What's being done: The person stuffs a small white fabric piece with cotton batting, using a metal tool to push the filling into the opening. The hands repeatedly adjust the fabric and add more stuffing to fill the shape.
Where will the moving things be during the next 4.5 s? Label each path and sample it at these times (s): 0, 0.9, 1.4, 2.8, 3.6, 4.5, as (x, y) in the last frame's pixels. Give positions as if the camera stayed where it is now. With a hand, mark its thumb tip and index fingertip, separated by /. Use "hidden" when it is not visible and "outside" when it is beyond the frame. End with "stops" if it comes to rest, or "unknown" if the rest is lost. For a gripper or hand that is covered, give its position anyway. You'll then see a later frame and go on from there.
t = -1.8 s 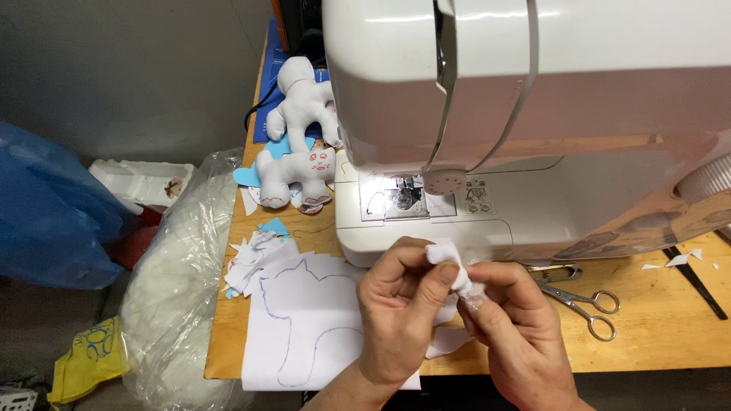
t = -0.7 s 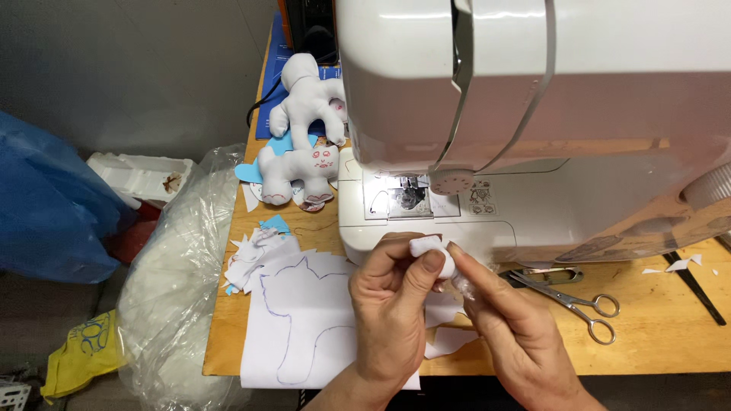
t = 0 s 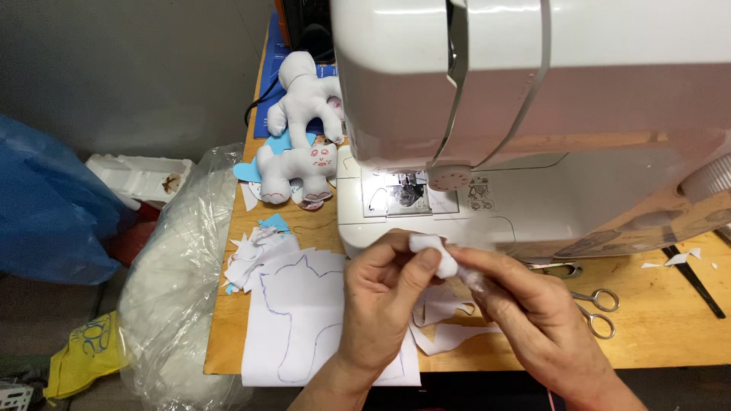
small curved white fabric piece: (436, 253) (447, 250) (456, 252) (432, 264) (407, 239) (435, 240)
tuft of white cotton batting: (471, 279) (479, 281) (478, 287) (460, 295) (444, 280) (441, 270)
left hand: (434, 255)/(442, 248) (447, 281)/(436, 244) (445, 276)/(434, 267) (420, 258)/(421, 263) (397, 252)/(391, 241) (428, 275)/(409, 240)
right hand: (480, 293)/(453, 254) (501, 292)/(464, 262) (483, 297)/(468, 273) (470, 300)/(447, 287) (479, 303)/(450, 260) (477, 297)/(449, 264)

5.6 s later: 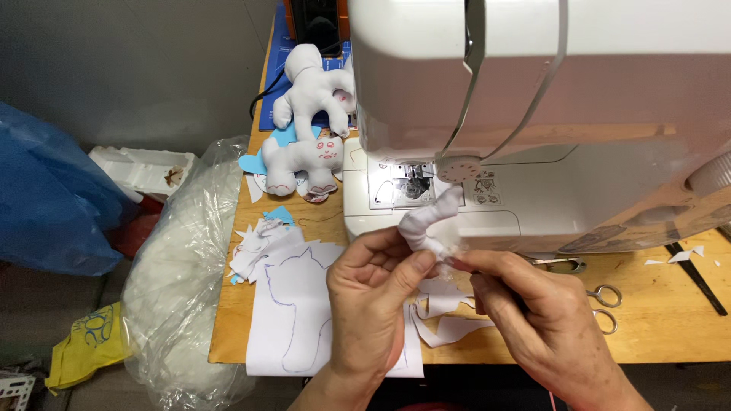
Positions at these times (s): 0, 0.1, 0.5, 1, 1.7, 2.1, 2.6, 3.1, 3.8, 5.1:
small curved white fabric piece: (423, 223) (425, 225) (402, 218) (413, 214) (444, 227) (437, 226) (438, 224) (451, 243) (435, 226) (435, 240)
tuft of white cotton batting: (448, 253) (448, 252) (455, 252) (471, 275) (457, 289) (457, 290) (460, 293) (475, 298) (445, 268) (452, 293)
metal tweezers: (461, 267) (463, 267) (488, 275) (565, 256) (511, 271) (504, 251) (487, 286) (484, 283) (480, 279) hidden
left hand: (431, 254)/(421, 233) (437, 261)/(421, 236) (413, 257)/(394, 225) (421, 252)/(417, 214) (444, 269)/(432, 242) (441, 275)/(429, 239) (439, 275)/(428, 240) (456, 288)/(438, 257) (439, 268)/(420, 229) (448, 279)/(432, 248)
right hand: (482, 282)/(455, 261) (479, 282)/(454, 263) (510, 287)/(488, 276) (563, 277)/(561, 255) (466, 272)/(464, 259) (486, 282)/(475, 251) (508, 307)/(489, 280) (494, 303)/(485, 294) (498, 298)/(478, 283) (472, 297)/(455, 273)

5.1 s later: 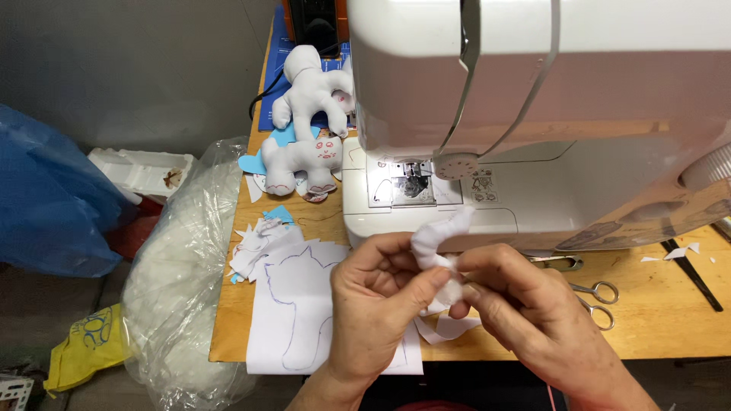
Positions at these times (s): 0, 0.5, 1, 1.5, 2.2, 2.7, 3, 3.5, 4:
small curved white fabric piece: (432, 237) (442, 227) (431, 220) (434, 235) (435, 241) (442, 235) (408, 226) (415, 226) (447, 244)
tuft of white cotton batting: (449, 289) (456, 280) (444, 270) (448, 275) (446, 258) (457, 260) (435, 261) (445, 273) (463, 278)
left hand: (445, 276)/(429, 245) (448, 278)/(433, 227) (431, 261)/(422, 227) (438, 272)/(427, 250) (430, 266)/(417, 246) (450, 275)/(434, 242) (421, 263)/(407, 233) (426, 262)/(416, 232) (451, 278)/(437, 247)
right hand: (469, 294)/(452, 270) (466, 278)/(462, 263) (477, 297)/(445, 244) (472, 289)/(449, 260) (476, 287)/(456, 267) (471, 286)/(461, 279) (494, 287)/(483, 280) (486, 292)/(478, 288) (482, 292)/(473, 287)

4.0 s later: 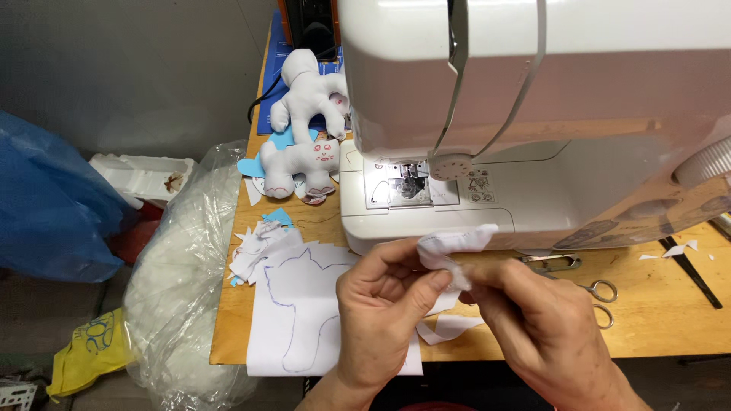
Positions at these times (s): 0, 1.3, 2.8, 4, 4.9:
small curved white fabric piece: (443, 244) (434, 231) (387, 237) (421, 269) (435, 270)
tuft of white cotton batting: (459, 277) (455, 263) (434, 252) hidden hidden
left hand: (447, 278)/(433, 247) (438, 271)/(425, 246) (409, 247)/(400, 233) (455, 279)/(442, 279) (451, 284)/(452, 256)

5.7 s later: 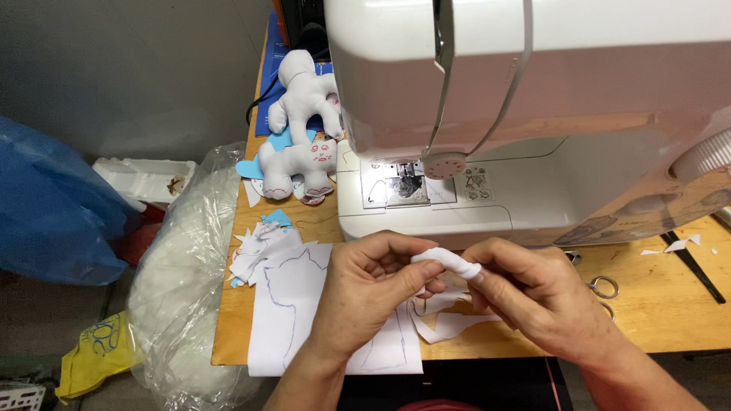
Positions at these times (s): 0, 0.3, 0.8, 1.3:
small curved white fabric piece: (442, 260) (448, 271) (419, 267) (431, 276)
metal tweezers: hidden hidden (495, 260) (477, 275)
left hand: (438, 269)/(436, 251) (446, 280)/(447, 259) (421, 261)/(405, 251) (451, 280)/(445, 262)
right hand: (474, 274)/(460, 278) (483, 281)/(471, 275) (512, 273)/(478, 254) (496, 285)/(478, 285)

